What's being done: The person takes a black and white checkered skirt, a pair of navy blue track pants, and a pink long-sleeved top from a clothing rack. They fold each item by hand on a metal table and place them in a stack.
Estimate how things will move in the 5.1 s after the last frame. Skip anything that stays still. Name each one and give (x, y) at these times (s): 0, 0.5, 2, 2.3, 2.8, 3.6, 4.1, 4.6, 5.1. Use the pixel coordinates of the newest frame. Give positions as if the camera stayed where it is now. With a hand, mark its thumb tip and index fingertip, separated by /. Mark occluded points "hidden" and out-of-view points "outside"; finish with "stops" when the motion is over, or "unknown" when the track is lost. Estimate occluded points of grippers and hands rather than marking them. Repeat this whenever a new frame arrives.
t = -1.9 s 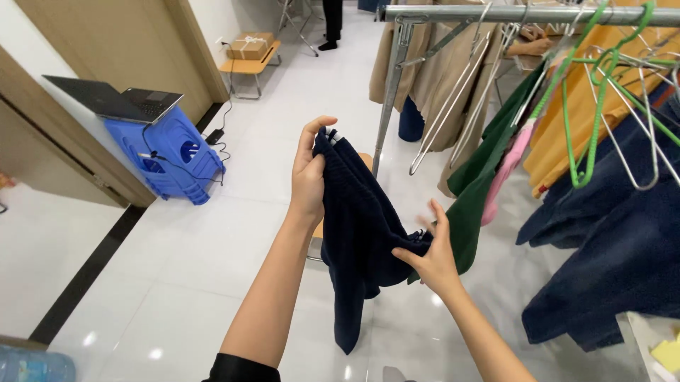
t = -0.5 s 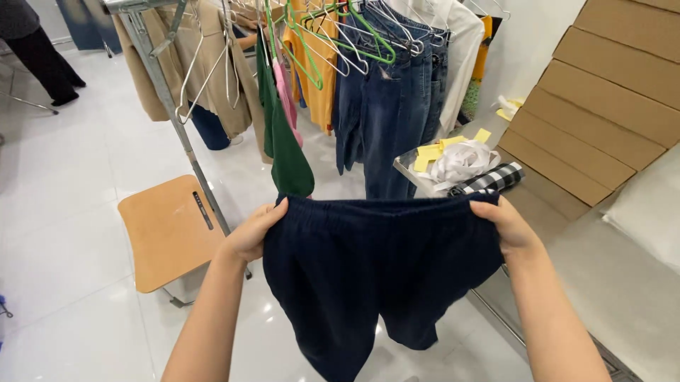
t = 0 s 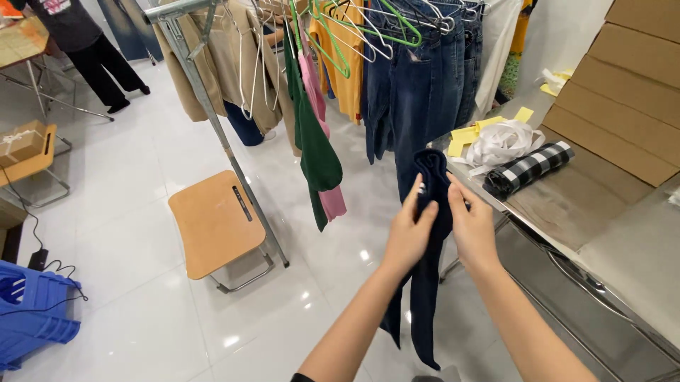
navy blue track pants with white stripes: (427, 249) (435, 195) (523, 253) (568, 280) (656, 355) outside outside outside outside
left hand: (430, 201)/(419, 174) (447, 228)/(447, 199) (436, 241)/(438, 226) (476, 251)/(475, 239) (541, 285)/(542, 279) (567, 284)/(553, 277) (607, 254)/(603, 253) (603, 226)/(601, 229) (667, 201)/(662, 203)
right hand: (453, 181)/(449, 172) (450, 203)/(461, 170) (565, 220)/(591, 198) (639, 243)/(668, 208) outside outside outside outside outside

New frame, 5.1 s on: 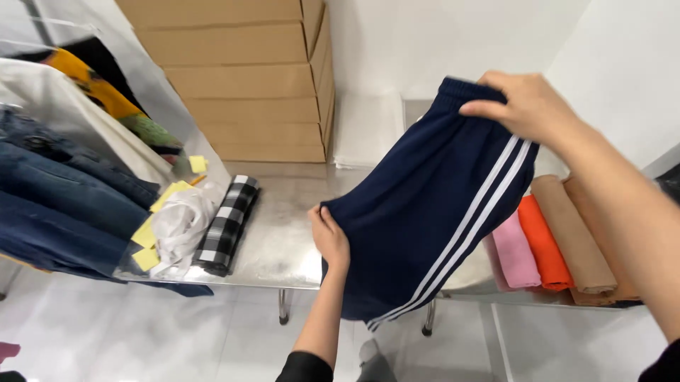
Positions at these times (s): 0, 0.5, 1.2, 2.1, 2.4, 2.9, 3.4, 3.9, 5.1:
navy blue track pants with white stripes: (427, 207) (432, 195) (433, 202) (437, 198) (440, 198) (439, 203) (431, 205) (432, 212) (441, 227)
left hand: (322, 211)/(324, 209) (388, 199)/(363, 198) (391, 194)/(375, 191) (443, 220)/(410, 188) (458, 210)/(437, 174) (456, 224)/(434, 188) (456, 224)/(434, 190) (458, 229)/(442, 191) (408, 179)/(403, 184)
right hand: (461, 108)/(477, 104) (449, 111)/(462, 107) (435, 137)/(448, 135) (449, 144)/(454, 135) (448, 147)/(452, 137) (446, 144)/(446, 150) (437, 152)/(444, 149) (439, 169)/(437, 160) (459, 197)/(449, 177)

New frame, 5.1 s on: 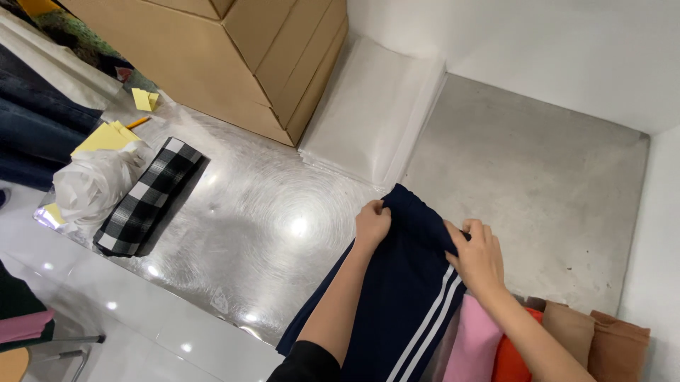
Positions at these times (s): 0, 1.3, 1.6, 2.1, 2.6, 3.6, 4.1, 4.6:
navy blue track pants with white stripes: (402, 286) (360, 312) (353, 321) (353, 323) (354, 319) (356, 313) (348, 295) (341, 287)
left hand: (391, 205)/(386, 203) (347, 231)/(344, 231) (342, 259)/(336, 248) (324, 273)/(316, 261) (334, 250)/(352, 228) (330, 265)/(339, 225) (332, 206)/(335, 199) (321, 224)/(331, 198)
right hand: (448, 253)/(448, 222) (416, 294)/(423, 259) (419, 302)/(405, 270) (401, 305)/(410, 271) (406, 287)/(409, 251) (389, 293)/(398, 248) (399, 244)/(394, 210) (380, 243)/(383, 219)

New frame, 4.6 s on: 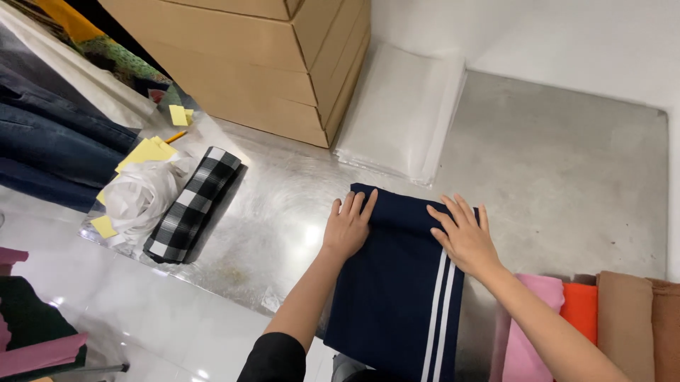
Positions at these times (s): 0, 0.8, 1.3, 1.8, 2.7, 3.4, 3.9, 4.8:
navy blue track pants with white stripes: (395, 278) (396, 271) (391, 262) (381, 263) (379, 256) (381, 281) (376, 289) (377, 270)
left hand: (367, 219)/(376, 192) (379, 178)/(380, 176) (358, 181)/(365, 166) (374, 242)/(359, 212) (430, 272)/(409, 237) (358, 245)/(350, 230) (354, 214)/(332, 223) (331, 281)/(317, 274)
right hand: (431, 231)/(430, 208) (428, 223)/(440, 187) (422, 219)/(437, 191) (402, 218)/(421, 192) (404, 215)/(417, 190) (412, 251)/(393, 225) (403, 288)/(397, 262) (409, 234)/(424, 210)

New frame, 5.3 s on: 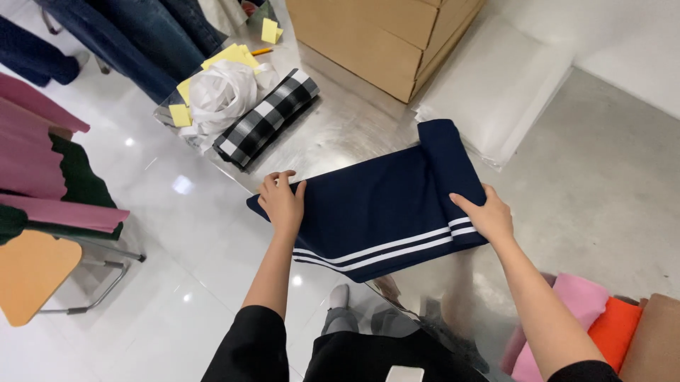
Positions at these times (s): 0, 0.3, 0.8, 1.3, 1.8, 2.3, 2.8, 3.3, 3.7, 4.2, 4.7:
navy blue track pants with white stripes: (382, 207) (380, 211) (383, 208) (382, 215) (393, 213) (400, 213) (403, 217) (406, 219) (402, 220) (421, 222) (424, 228)
left hand: (302, 187)/(291, 181) (298, 250)/(299, 259) (315, 256)/(329, 252) (299, 276)/(304, 269) (283, 299)/(270, 297) (409, 283)/(404, 267) (360, 292)/(362, 281) (361, 298)/(360, 292) (353, 258)/(354, 248) (384, 216)/(365, 194) (420, 223)/(427, 199)
right hand: (448, 197)/(478, 189) (449, 197)/(477, 192) (452, 196)/(478, 168) (459, 207)/(472, 158) (462, 201)/(486, 156) (477, 203)/(484, 169) (472, 203)/(493, 174) (470, 214)/(486, 168) (465, 221)/(491, 181) (487, 222)/(507, 183) (481, 221)/(485, 185)

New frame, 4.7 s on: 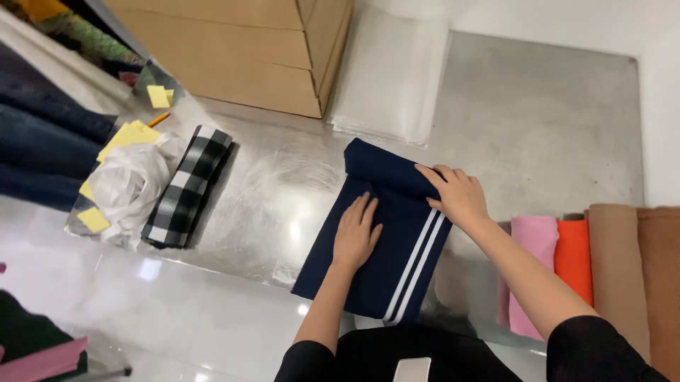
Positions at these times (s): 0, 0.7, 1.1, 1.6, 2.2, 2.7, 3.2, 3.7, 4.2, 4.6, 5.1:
navy blue track pants with white stripes: (382, 228) (388, 235) (383, 237) (373, 249) (377, 257) (373, 252) (372, 246) (375, 255) (375, 255) (373, 243) (376, 249)
left hand: (377, 225)/(375, 201) (365, 168)/(356, 182) (354, 190)/(340, 180) (350, 197)/(343, 191) (329, 195)/(332, 193) (347, 225)/(368, 190) (354, 209)/(370, 184) (352, 206)/(358, 190) (345, 218)/(355, 199) (352, 223)/(353, 177) (356, 236)/(354, 214)
right hand: (429, 201)/(419, 167) (427, 211)/(408, 188) (413, 222)/(433, 191) (417, 234)/(420, 206) (408, 258)/(415, 219) (402, 235)/(403, 203) (400, 227)/(411, 193) (401, 229)/(408, 199) (403, 240)/(403, 196) (400, 219)/(397, 190) (399, 237)/(392, 199)

